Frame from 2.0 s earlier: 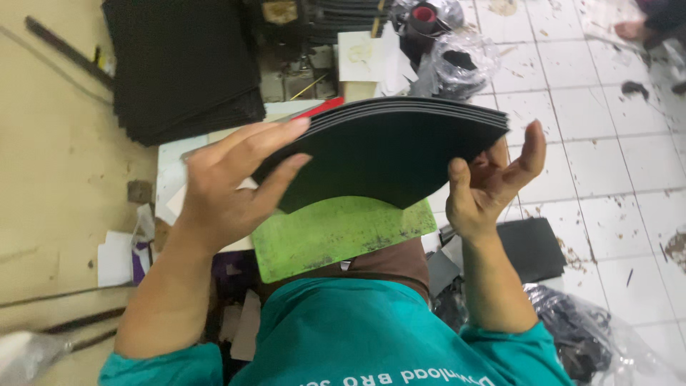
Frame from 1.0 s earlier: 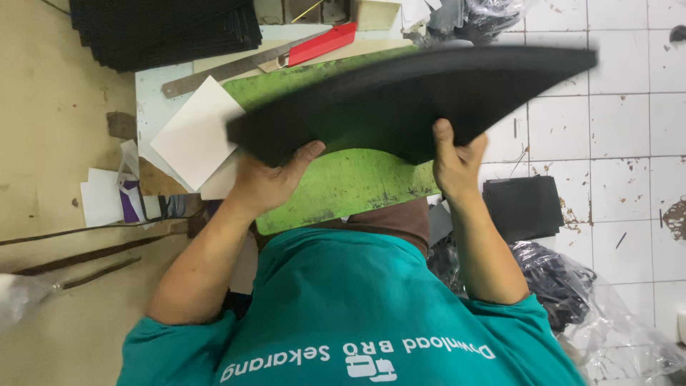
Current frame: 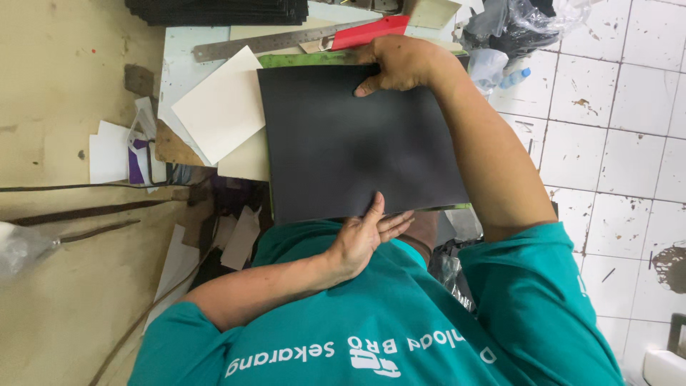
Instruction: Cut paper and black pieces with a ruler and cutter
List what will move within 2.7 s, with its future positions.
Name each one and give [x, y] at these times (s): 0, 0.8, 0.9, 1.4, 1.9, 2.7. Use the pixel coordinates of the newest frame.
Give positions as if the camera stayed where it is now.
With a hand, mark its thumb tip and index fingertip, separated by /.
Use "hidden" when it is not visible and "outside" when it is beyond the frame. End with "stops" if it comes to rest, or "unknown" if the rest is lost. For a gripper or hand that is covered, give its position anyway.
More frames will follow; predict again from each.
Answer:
stack of black sheets: [359, 143] [367, 142] [366, 141] [363, 135] [366, 132] [364, 129]
left hand: [381, 197]/[401, 189] [382, 195]/[406, 196] [382, 195]/[405, 196] [385, 215]/[408, 222] [275, 142]/[260, 121] [280, 142]/[267, 119]
right hand: [360, 96]/[344, 63] [369, 92]/[368, 77] [369, 93]/[376, 78] [372, 84]/[376, 60] [472, 142]/[479, 128] [465, 148]/[466, 133]

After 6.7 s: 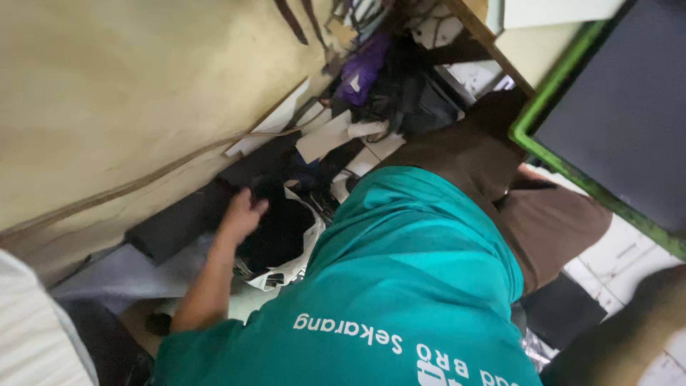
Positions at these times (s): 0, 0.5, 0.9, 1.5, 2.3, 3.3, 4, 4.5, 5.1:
black smartphone: hidden [346, 117] [419, 87] [525, 28] [531, 24] [522, 29] [362, 101] [278, 188] hidden
left hand: [266, 204]/[256, 192] [323, 113]/[316, 77] [346, 45]/[470, 32] outside outside outside [307, 65]/[384, 66] [288, 189]/[289, 190] [296, 238]/[291, 234]

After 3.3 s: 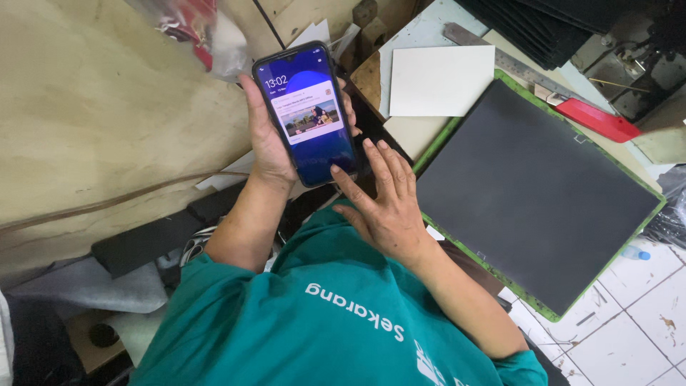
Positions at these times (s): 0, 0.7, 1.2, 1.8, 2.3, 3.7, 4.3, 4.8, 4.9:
stack of black sheets: [533, 195] [533, 195] [533, 195] [533, 195] [533, 195] [497, 201] [492, 194] stops
black smartphone: [307, 115] [259, 148] [225, 213] hidden hidden hidden hidden hidden hidden
white paper template card: [442, 80] [442, 80] [442, 80] [442, 80] [442, 80] [442, 80] [442, 80] [420, 74] [409, 63]
red utility cutter: [590, 117] [590, 117] [590, 117] [590, 117] [590, 117] [590, 117] [590, 117] [555, 113] [557, 113]
left hand: [241, 81]/[341, 82] [214, 120]/[279, 125] [233, 215]/[236, 217] [253, 265]/[250, 260] [247, 261]/[245, 260] [430, 176]/[427, 153] [414, 137]/[441, 54] [403, 113]/[409, 33] [397, 105]/[395, 25]
right hand: [332, 206]/[336, 171] [347, 217]/[354, 180] [341, 227]/[352, 193] [315, 221]/[323, 191] [347, 235]/[356, 207] [547, 287]/[571, 277] [575, 157]/[592, 138] [550, 127]/[564, 111] [552, 128]/[569, 115]

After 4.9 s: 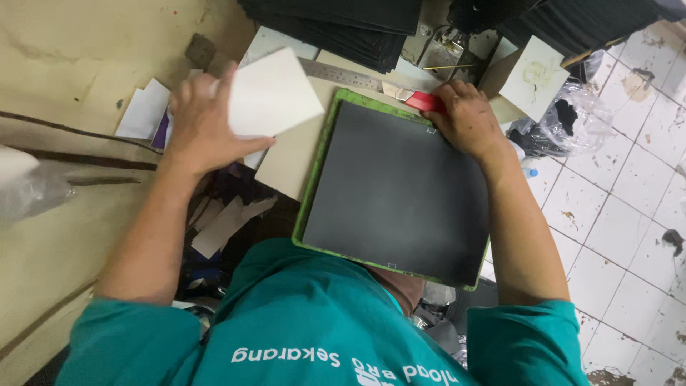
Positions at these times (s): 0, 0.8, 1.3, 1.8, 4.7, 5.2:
white paper template card: [268, 99] [227, 87] [237, 102] [255, 96] stops
red utility cutter: [426, 102] [431, 99] [433, 97] [429, 101] [482, 312] [488, 317]
steel ruler: [359, 80] [359, 80] [357, 95] [364, 81] [491, 249] [492, 259]
left hand: [273, 146]/[234, 65] [174, 99]/[235, 84] [235, 130]/[232, 104] [245, 122]/[203, 88] unknown
right hand: [427, 115]/[436, 98] [426, 106]/[439, 92] [427, 120]/[439, 92] [429, 119]/[437, 104] [474, 316]/[478, 309] [478, 311]/[484, 303]

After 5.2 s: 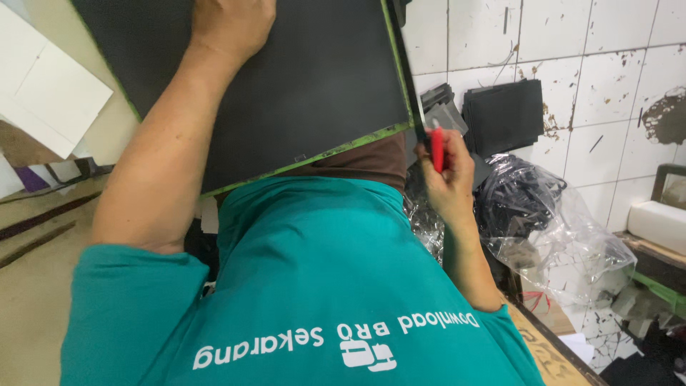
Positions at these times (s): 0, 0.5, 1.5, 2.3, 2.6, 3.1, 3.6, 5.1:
red utility cutter: [436, 147] [420, 147] [430, 110] [368, 169] [369, 164] [367, 165] [369, 173] [368, 172]
steel ruler: [407, 75] [364, 50] [343, 58] [333, 39] [335, 29] [339, 44] [344, 57] [344, 62]
right hand: [421, 148]/[423, 134] [400, 144]/[399, 133] [403, 118]/[394, 103] [356, 171]/[371, 135] [362, 171]/[377, 134] [361, 174]/[376, 138] [365, 180]/[378, 145] [362, 178]/[377, 144]

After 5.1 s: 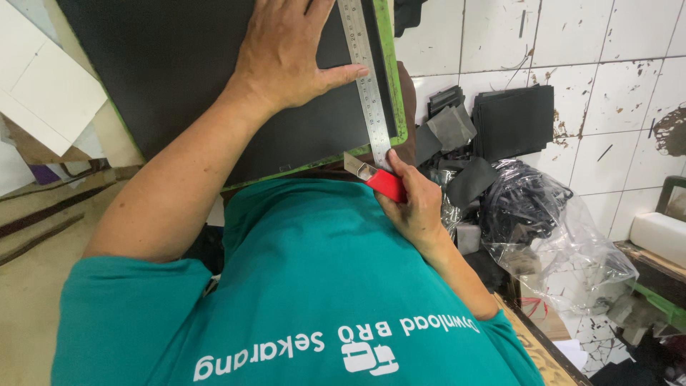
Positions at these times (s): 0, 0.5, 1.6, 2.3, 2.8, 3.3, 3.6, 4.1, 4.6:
red utility cutter: [383, 182] [383, 181] outside [385, 64] [408, 168] outside outside [391, 103] [419, 167]
steel ruler: [364, 70] [364, 68] [363, 63] [374, 90] [374, 90] [362, 61] [362, 63] [372, 94] [371, 88]
right hand: [376, 188]/[394, 155] [376, 188]/[395, 155] [380, 17]/outside [397, 119]/[390, 61] [417, 232]/[420, 175] [377, 52]/outside [378, 13]/outside [400, 157]/[398, 103] [440, 221]/[437, 168]

